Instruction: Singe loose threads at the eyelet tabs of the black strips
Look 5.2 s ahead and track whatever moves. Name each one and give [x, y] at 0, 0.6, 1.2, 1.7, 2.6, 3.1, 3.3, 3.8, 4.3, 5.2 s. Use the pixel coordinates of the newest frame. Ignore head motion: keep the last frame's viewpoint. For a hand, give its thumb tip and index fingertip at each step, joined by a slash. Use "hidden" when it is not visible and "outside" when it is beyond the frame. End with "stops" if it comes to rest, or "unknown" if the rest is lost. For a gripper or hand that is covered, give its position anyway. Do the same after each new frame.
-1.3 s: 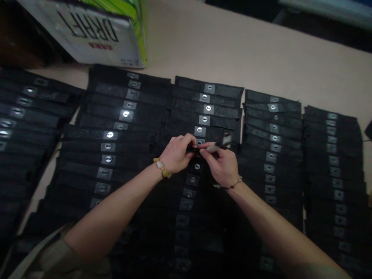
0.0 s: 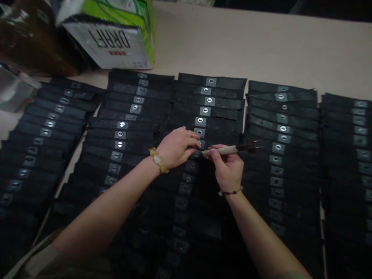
white-handled tool with dark pronged head: [231, 150] [219, 152] [188, 145] [218, 146] [206, 161] [194, 152] [207, 165] [216, 155] [218, 184] [214, 179]
left hand: [196, 149]/[200, 149] [196, 154]/[198, 154] [182, 153]/[191, 146] [181, 152]/[191, 144] [189, 165]/[192, 161] [178, 165]/[187, 150] [177, 165]/[187, 153] [178, 164]/[186, 153] [186, 176]/[189, 176] [184, 181]/[189, 180]
right hand: [211, 148]/[212, 147] [200, 152]/[201, 152] [189, 151]/[189, 152] [201, 150]/[202, 149] [191, 163]/[191, 163] [188, 160]/[191, 162] [192, 163]/[194, 164] [191, 158]/[191, 158] [198, 180]/[198, 179] [196, 181]/[196, 179]

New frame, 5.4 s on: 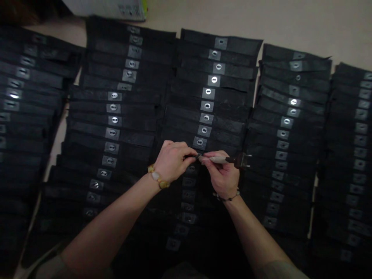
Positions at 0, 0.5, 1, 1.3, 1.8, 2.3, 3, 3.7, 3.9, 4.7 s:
white-handled tool with dark pronged head: [226, 160] [223, 163] [226, 164] [211, 156] [203, 155] [228, 163] [221, 178] [196, 174] [225, 183] [217, 193]
left hand: [194, 158]/[197, 156] [195, 158]/[197, 157] [194, 157]/[197, 157] [191, 156]/[195, 148] [182, 153]/[190, 146] [183, 148]/[191, 143] [191, 167]/[195, 165] [185, 166]/[189, 154] [182, 164]/[188, 153] [187, 181]/[190, 180]
right hand: [205, 158]/[205, 156] [203, 159]/[201, 157] [203, 159]/[202, 158] [195, 156]/[193, 155] [191, 155]/[189, 156] [202, 158]/[201, 157] [199, 171]/[198, 169] [189, 169]/[187, 169] [195, 171]/[192, 170] [195, 187]/[193, 185]

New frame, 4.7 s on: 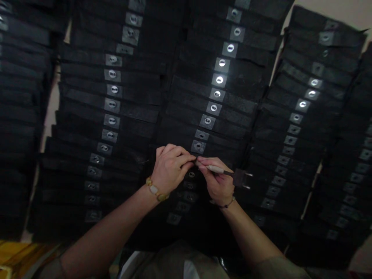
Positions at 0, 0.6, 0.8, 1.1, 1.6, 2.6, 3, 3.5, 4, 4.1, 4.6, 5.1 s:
white-handled tool with dark pronged head: [224, 172] [210, 164] [225, 166] [220, 171] [220, 173] [241, 201] [222, 199] [221, 195] [209, 190] [194, 187] [225, 194] [223, 214]
left hand: [192, 160]/[195, 159] [188, 161]/[191, 152] [189, 161]/[193, 159] [189, 160]/[194, 159] [177, 161]/[187, 147] [191, 177]/[196, 174] [191, 176]/[193, 173] [190, 176]/[193, 173] [184, 175]/[190, 167] [184, 174]/[190, 167] [178, 175]/[186, 167] [188, 189]/[190, 187]
right hand: [201, 165]/[200, 164] [192, 163]/[190, 161] [201, 162]/[199, 161] [197, 164]/[195, 162] [191, 167]/[188, 162] [213, 187]/[212, 185] [200, 187]/[200, 184] [198, 182]/[197, 179] [189, 178]/[187, 177] [187, 178]/[183, 176] [193, 179]/[191, 177] [200, 199]/[199, 197]

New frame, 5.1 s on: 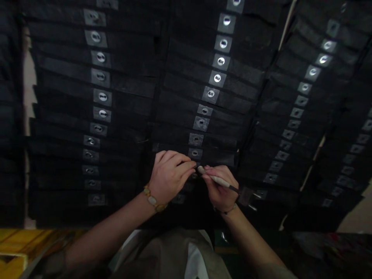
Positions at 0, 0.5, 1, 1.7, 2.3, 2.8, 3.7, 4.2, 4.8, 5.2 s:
white-handled tool with dark pronged head: [231, 187] [212, 184] [183, 185] [232, 201] [208, 187] [208, 181] [214, 211] [205, 199] [211, 222] [213, 231]
left hand: [193, 166]/[195, 165] [189, 165]/[192, 160] [185, 169]/[190, 158] [189, 178]/[192, 175] [188, 176]/[191, 171] [171, 182]/[184, 169] [184, 187]/[186, 186] [174, 186]/[180, 176] [170, 185]/[177, 181] [177, 202]/[179, 200]
right hand: [205, 175]/[205, 173] [195, 170]/[193, 169] [189, 170]/[186, 171] [205, 187]/[204, 185] [194, 181]/[192, 179] [194, 180]/[192, 180] [192, 197]/[190, 197] [185, 193]/[183, 192] [186, 197]/[183, 196] [190, 211]/[188, 213]

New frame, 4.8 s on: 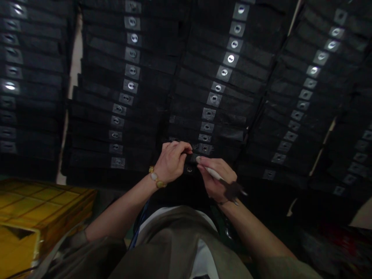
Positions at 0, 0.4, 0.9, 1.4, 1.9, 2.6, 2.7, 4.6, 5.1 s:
white-handled tool with dark pronged head: [223, 181] [225, 190] [214, 187] [205, 189] [212, 187] [206, 180] [203, 185] hidden hidden
left hand: [184, 154]/[190, 151] [190, 169]/[192, 168] [188, 169]/[191, 168] [187, 168]/[190, 168] [186, 167]/[190, 168] [182, 168]/[187, 161] [181, 168]/[187, 160] unknown
right hand: [199, 162]/[197, 160] [202, 176]/[201, 174] [194, 176]/[192, 174] [191, 174]/[189, 173] [192, 175]/[191, 174] [189, 172]/[187, 170] [187, 173]/[184, 171] unknown

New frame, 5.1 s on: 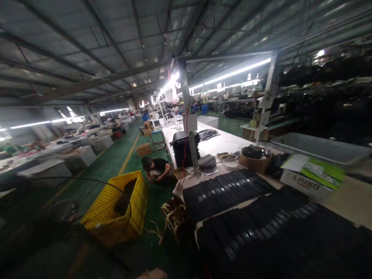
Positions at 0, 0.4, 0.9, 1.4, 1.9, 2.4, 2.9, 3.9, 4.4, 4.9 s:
white-handled tool with dark pronged head: hidden hidden outside [232, 272] [239, 271] [229, 248] [226, 240] [242, 267] [244, 262] [237, 252]

